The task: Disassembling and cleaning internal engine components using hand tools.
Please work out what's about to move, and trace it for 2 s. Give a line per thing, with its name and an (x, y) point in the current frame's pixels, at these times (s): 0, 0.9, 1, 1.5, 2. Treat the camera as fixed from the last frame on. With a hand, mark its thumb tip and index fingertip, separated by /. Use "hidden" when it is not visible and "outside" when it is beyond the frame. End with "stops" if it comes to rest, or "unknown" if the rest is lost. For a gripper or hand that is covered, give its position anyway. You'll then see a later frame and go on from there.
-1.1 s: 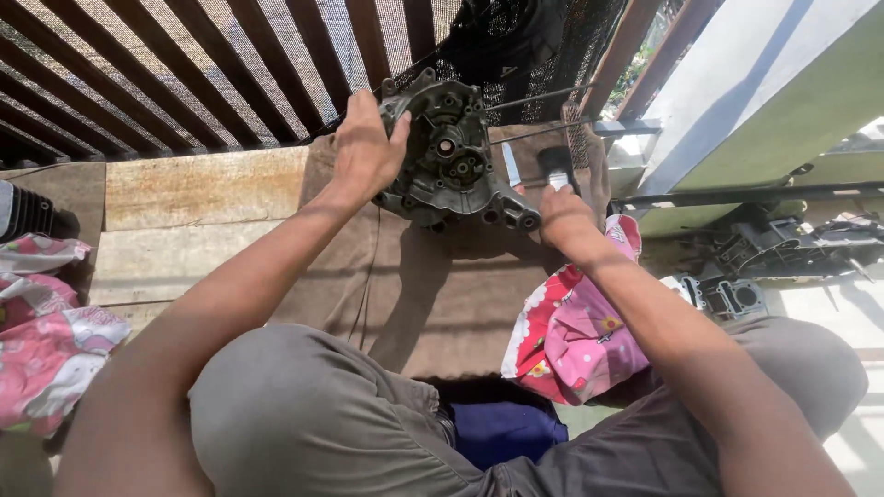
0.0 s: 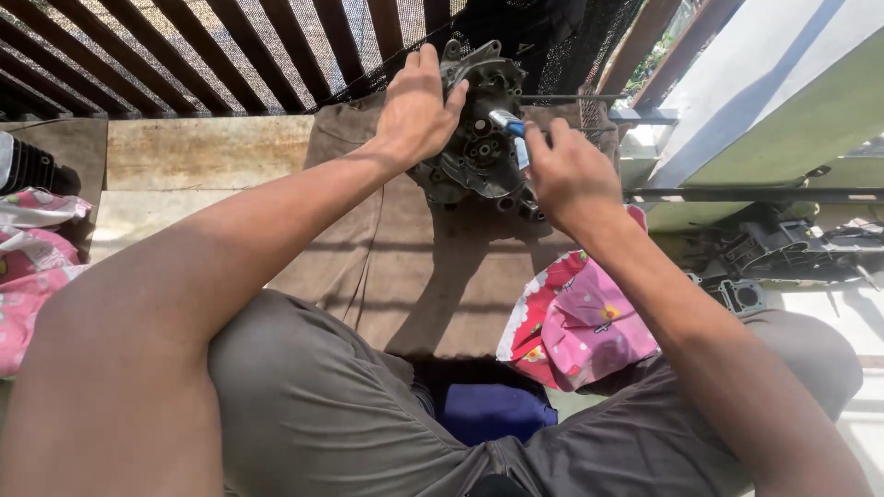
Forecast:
blue-handled paintbrush: (507, 123) (491, 122) (494, 110) (529, 124) (529, 126)
right hand: (541, 159)/(535, 119) (526, 160)/(517, 121) (514, 154)/(509, 112) (542, 142)/(559, 148) (564, 155)/(556, 122)

